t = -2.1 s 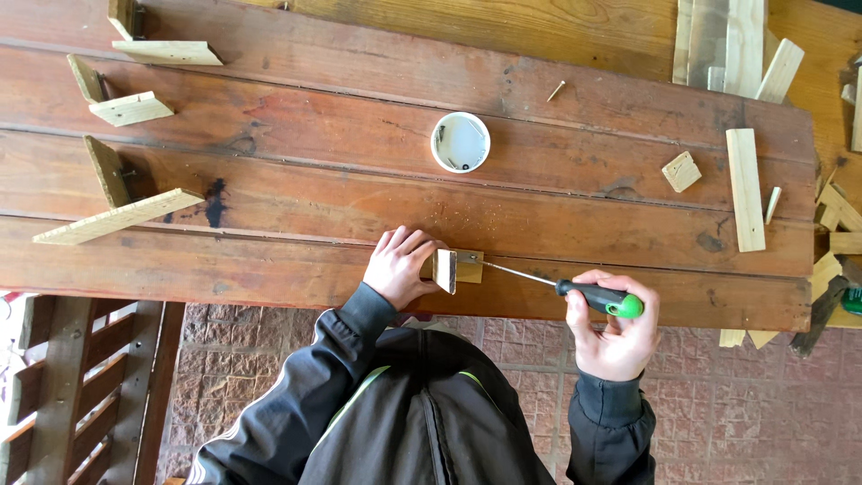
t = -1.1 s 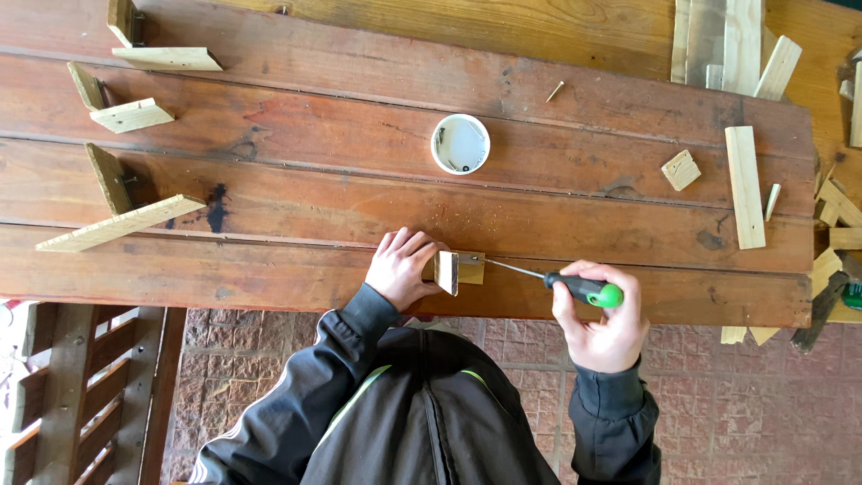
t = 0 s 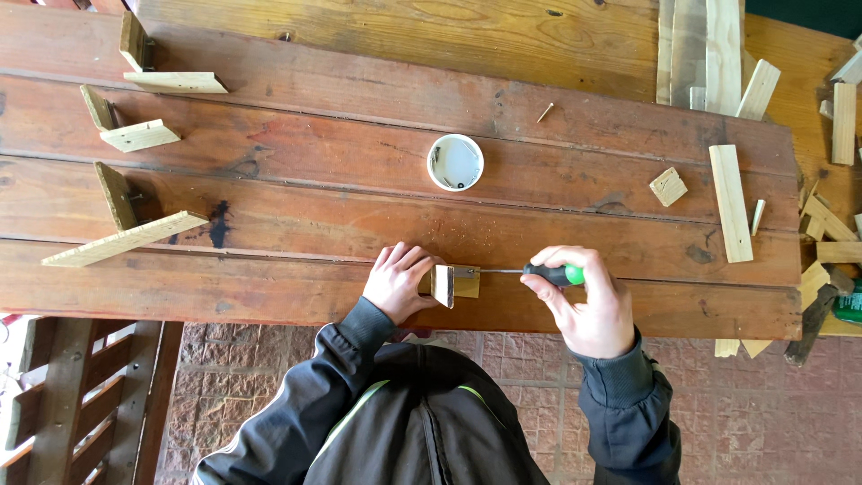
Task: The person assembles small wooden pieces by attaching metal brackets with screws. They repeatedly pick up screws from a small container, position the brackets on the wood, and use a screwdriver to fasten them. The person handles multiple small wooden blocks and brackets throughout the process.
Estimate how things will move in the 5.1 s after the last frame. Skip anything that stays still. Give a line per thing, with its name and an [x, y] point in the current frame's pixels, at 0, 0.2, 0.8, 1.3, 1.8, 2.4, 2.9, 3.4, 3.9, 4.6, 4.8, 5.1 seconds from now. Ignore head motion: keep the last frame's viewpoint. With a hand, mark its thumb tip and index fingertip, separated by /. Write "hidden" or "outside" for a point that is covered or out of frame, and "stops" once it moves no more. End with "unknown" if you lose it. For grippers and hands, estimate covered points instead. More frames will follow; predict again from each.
screwdriver with green and black handle: [529, 272] [530, 272] [516, 284] [536, 275] [532, 282] [528, 282] [525, 279] [537, 281] [530, 283] [523, 289] [522, 283] [527, 282]
right hand: [523, 275]/[546, 266] [529, 275]/[550, 267] [525, 304]/[526, 280] [535, 270]/[578, 274] [555, 298]/[560, 271] [558, 299]/[542, 280] [533, 298]/[532, 277] [536, 289]/[539, 257] [533, 293]/[563, 278] [541, 316]/[559, 286] [527, 296]/[548, 272] [555, 298]/[547, 272]

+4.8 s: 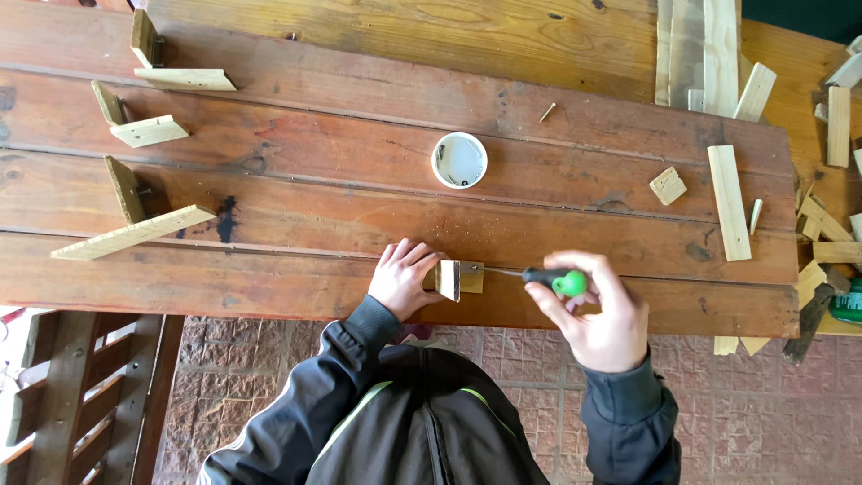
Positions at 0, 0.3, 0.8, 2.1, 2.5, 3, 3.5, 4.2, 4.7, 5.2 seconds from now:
screwdriver with green and black handle: [529, 275] [535, 273] [527, 260] [533, 276] [541, 281] [529, 273] [554, 276] [603, 284] [567, 260] [553, 247]
right hand: [534, 288]/[554, 264] [562, 289]/[555, 264] [533, 266]/[556, 234] [569, 293]/[561, 263] [540, 279]/[577, 239] [551, 294]/[550, 271] [563, 263]/[595, 281] [632, 298]/[639, 290] [574, 290]/[588, 283] [555, 261]/[574, 243]

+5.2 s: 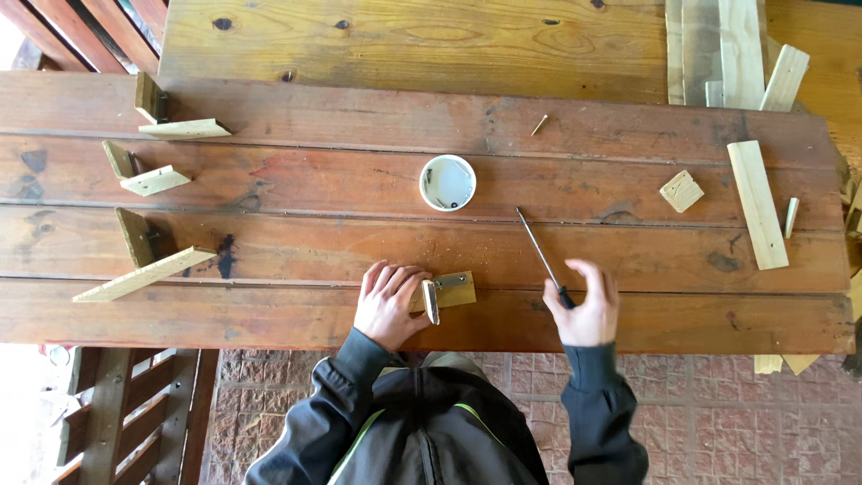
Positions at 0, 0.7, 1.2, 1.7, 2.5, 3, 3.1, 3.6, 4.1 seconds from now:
small dark screw: hidden hidden hidden [457, 194] [451, 250] [447, 284] stops
right hand: [550, 281]/[568, 261] [445, 192]/[443, 195] [444, 186]/[443, 190] [450, 193]/[452, 192] [448, 289]/[445, 273] [445, 286]/[440, 279] stops

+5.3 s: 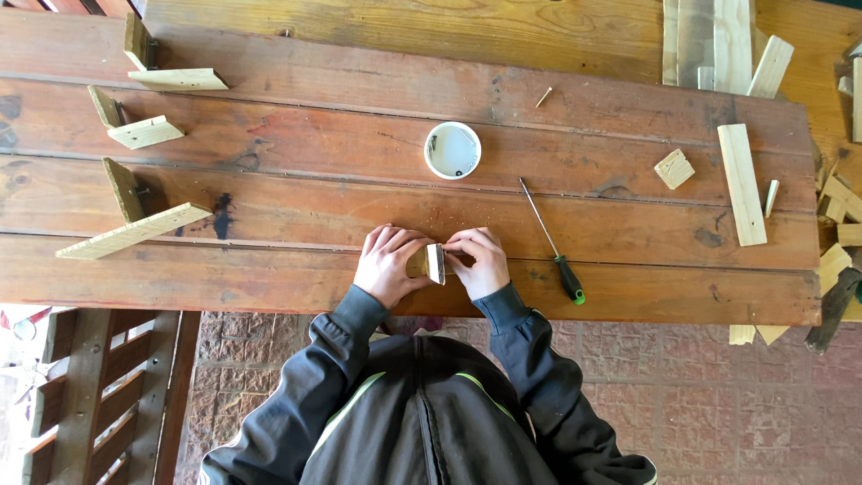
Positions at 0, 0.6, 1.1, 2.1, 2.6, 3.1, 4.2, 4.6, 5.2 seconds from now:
screwdriver with green and black handle: [552, 247] [552, 247] [554, 250] [504, 250] [498, 246] [451, 245] [470, 246] [472, 257] [453, 242]
right hand: [445, 253]/[444, 250] [447, 252]/[450, 250] [548, 286]/[574, 259] [517, 242]/[532, 230] [509, 237]/[526, 224] [470, 256]/[446, 225] [465, 265]/[484, 215] [463, 264]/[508, 251] [437, 250]/[458, 219]

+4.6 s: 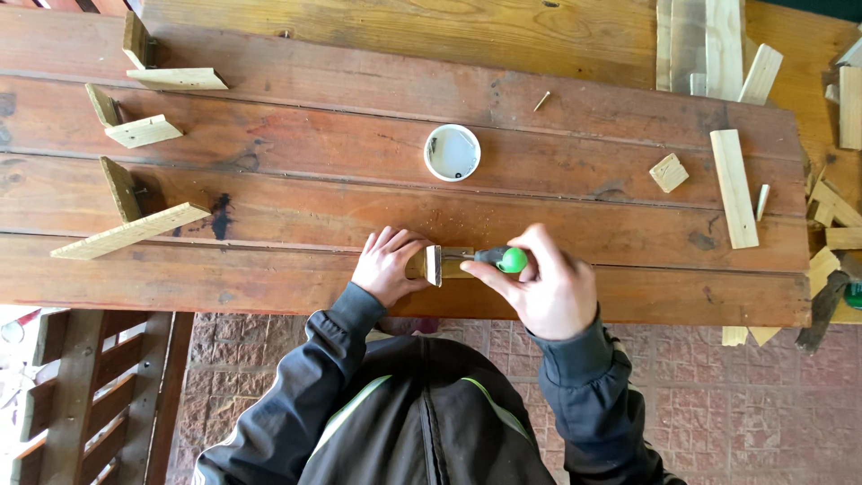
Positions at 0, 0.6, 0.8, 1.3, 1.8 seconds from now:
screwdriver with green and black handle: [481, 257] [463, 241] [471, 240] [480, 258] [484, 250]
right hand: [470, 264]/[515, 251] [445, 251]/[467, 220] [457, 242]/[482, 217] [484, 266]/[514, 246] [502, 260]/[483, 232]

